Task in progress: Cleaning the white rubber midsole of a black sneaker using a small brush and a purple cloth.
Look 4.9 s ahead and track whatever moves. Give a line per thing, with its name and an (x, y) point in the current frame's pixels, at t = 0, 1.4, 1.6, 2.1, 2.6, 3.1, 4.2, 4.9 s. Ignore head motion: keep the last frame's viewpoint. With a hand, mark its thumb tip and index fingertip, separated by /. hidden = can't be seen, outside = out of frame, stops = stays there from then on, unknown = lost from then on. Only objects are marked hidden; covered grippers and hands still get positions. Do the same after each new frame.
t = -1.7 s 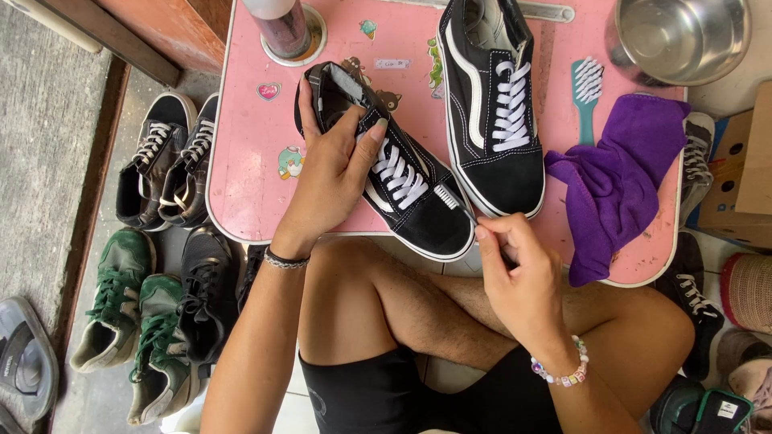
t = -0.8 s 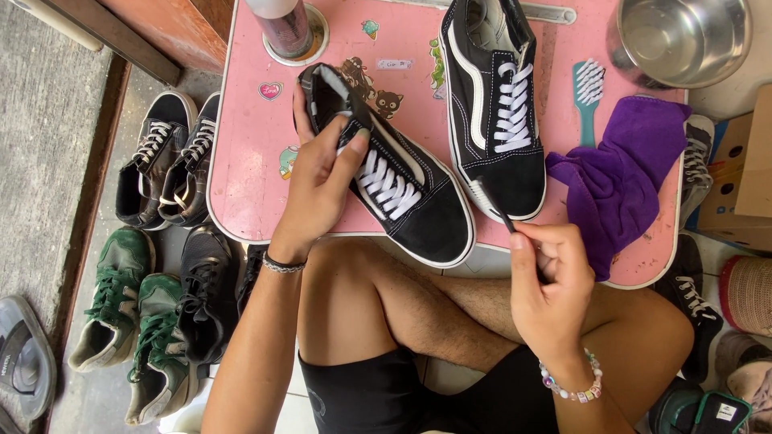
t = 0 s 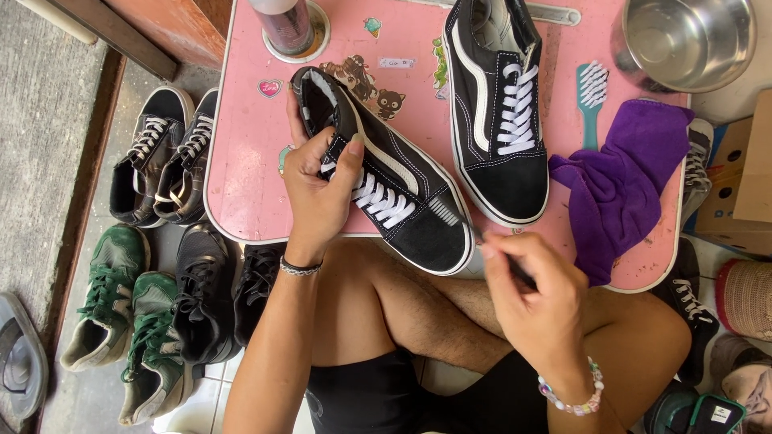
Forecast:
black sneaker with white laces: (384, 172) (394, 167) (395, 168) (400, 168) stops
small black toothbrush: (481, 240) (488, 249) (477, 283) (487, 238) (480, 255) (482, 242) (487, 246) (497, 232)
left hand: (356, 141)/(345, 175) (384, 128)/(384, 137) (384, 131)/(384, 135) (389, 132)/(381, 141) (386, 133)/(381, 148) (390, 131)/(384, 144) (393, 130)/(386, 141) (385, 122)/(380, 153)
right hand: (487, 253)/(490, 242) (492, 259)/(491, 253) (471, 292)/(475, 282) (489, 251)/(491, 243) (483, 269)/(483, 261) (483, 255)/(484, 247) (486, 257)/(492, 254) (494, 242)/(501, 232)

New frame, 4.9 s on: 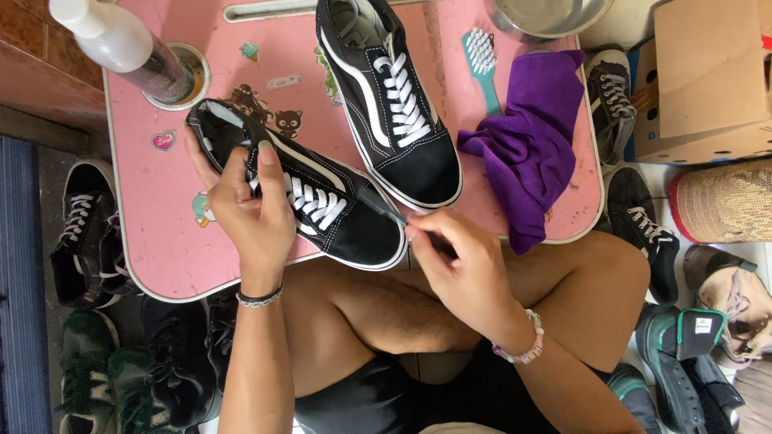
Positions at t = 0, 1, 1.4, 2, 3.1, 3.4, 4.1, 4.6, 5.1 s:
small black toothbrush: (409, 225) (394, 247) (387, 251) (397, 245) (372, 271) (373, 275) (390, 254) (392, 254) (391, 270)
left hand: (263, 151)/(273, 182) (266, 152)/(272, 178) (269, 152)/(272, 182) (269, 154)/(275, 174) (272, 153)/(269, 161) (268, 152)/(264, 155) (268, 152)/(272, 159) stops
right hand: (409, 235)/(412, 224) (399, 256)/(398, 252) (393, 258)/(389, 257) (402, 251)/(403, 241) (387, 272)/(372, 274) (384, 275)/(376, 286) (405, 253)/(395, 256) (405, 254)/(399, 256) (403, 270)/(400, 270)

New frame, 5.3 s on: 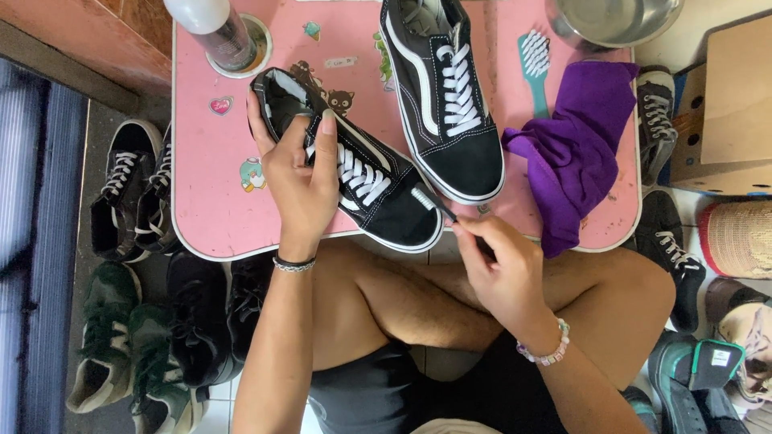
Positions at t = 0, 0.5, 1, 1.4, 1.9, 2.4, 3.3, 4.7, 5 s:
small black toothbrush: (455, 219) (449, 214) (459, 199) (459, 208) (427, 250) (504, 116) stops
purple cloth: (573, 152) (573, 152) (573, 152) (573, 152) (573, 152) (584, 135) (438, 239) (404, 232) (404, 234)
left hand: (329, 118)/(331, 146) (333, 123)/(330, 133) (330, 121)/(330, 130) (329, 124)/(329, 132) (331, 125)/(328, 131) (328, 125)/(327, 129) (325, 121)/(323, 138) (316, 112)/(323, 151) (315, 120)/(322, 147)
right hand: (457, 226)/(455, 224) (452, 217)/(448, 217) (459, 205)/(455, 208) (460, 216)/(455, 206) (413, 268)/(410, 209) (519, 172)/(512, 130) (371, 255)/(377, 215) (417, 216)/(403, 182) (432, 215)/(431, 204)

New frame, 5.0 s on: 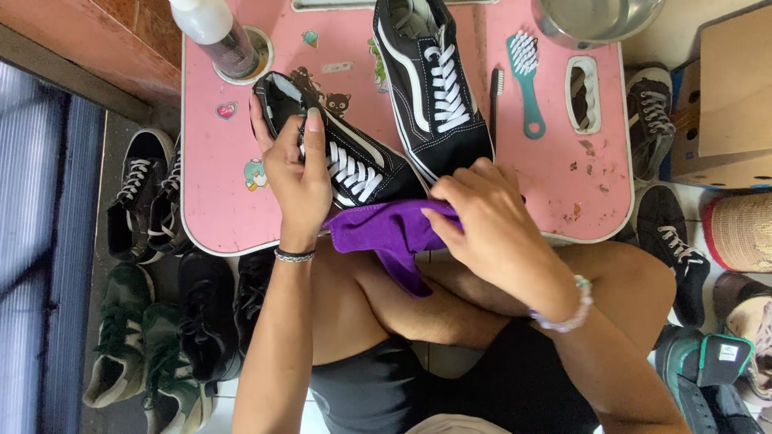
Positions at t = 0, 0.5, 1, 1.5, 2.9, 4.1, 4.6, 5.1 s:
purple cloth: (404, 229) (516, 275) (420, 211) (426, 204) (424, 198) (413, 205) (416, 214) (405, 202)
right hand: (431, 209)/(429, 199) (599, 250)/(614, 199) (421, 210)/(421, 210) (426, 213)/(424, 215) (411, 221)/(416, 215) (393, 242)/(395, 235) (412, 255)/(415, 246) (381, 251)/(391, 251)

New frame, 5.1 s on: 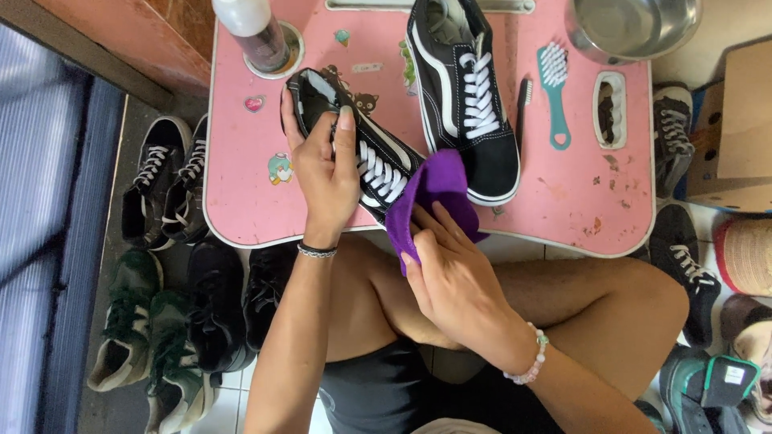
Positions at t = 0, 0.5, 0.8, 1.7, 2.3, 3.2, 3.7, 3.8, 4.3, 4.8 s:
purple cloth: (432, 205) (427, 211) (423, 211) (427, 225) (468, 230) (418, 222) (439, 231) (463, 234) (457, 270) (466, 316)
left hand: (348, 114)/(352, 150) (348, 113)/(352, 152) (349, 113)/(356, 147) (355, 121)/(357, 143) (367, 165)/(328, 122) (377, 235)/(378, 198) (374, 235)/(374, 200) (378, 238)/(373, 201) (420, 303)/(438, 276) (423, 295)/(448, 281)
right hand: (404, 251)/(412, 253) (415, 250)/(419, 258) (402, 254)/(410, 253) (432, 251)/(431, 257) (508, 239)/(496, 245) (428, 245)/(420, 252) (473, 236)/(460, 221) (516, 216)/(481, 219) (510, 230)/(483, 223) (509, 309)/(486, 278)

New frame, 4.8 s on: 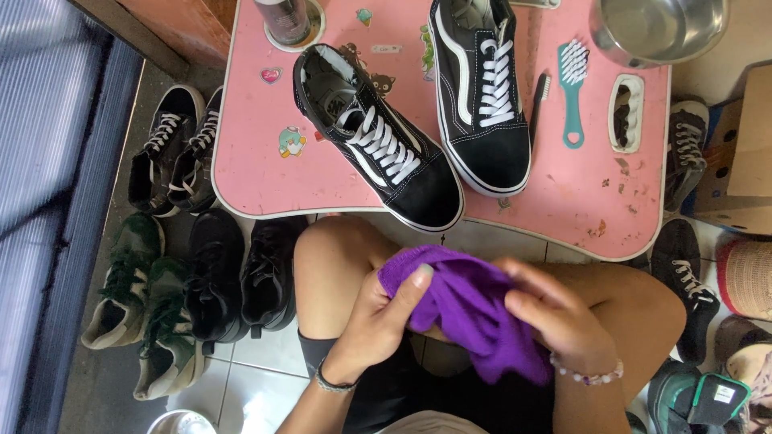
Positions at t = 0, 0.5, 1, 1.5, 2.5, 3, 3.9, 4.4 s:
purple cloth: (464, 304) (461, 312) (498, 273) (474, 254) (460, 218) (453, 230) (478, 286) (472, 289)
left hand: (425, 277)/(451, 265) (457, 281)/(464, 277) (459, 291)/(463, 262) (434, 230)/(441, 231) (428, 223)/(434, 237) (432, 215)/(437, 244) (407, 211)/(423, 247) (439, 233)/(434, 236)
right hand: (508, 302)/(487, 269) (470, 329)/(465, 302) (496, 256)/(496, 252) (476, 232)/(459, 235) (466, 207)/(450, 218) (453, 223)/(440, 230) (477, 267)/(468, 258) (468, 273)/(458, 261)

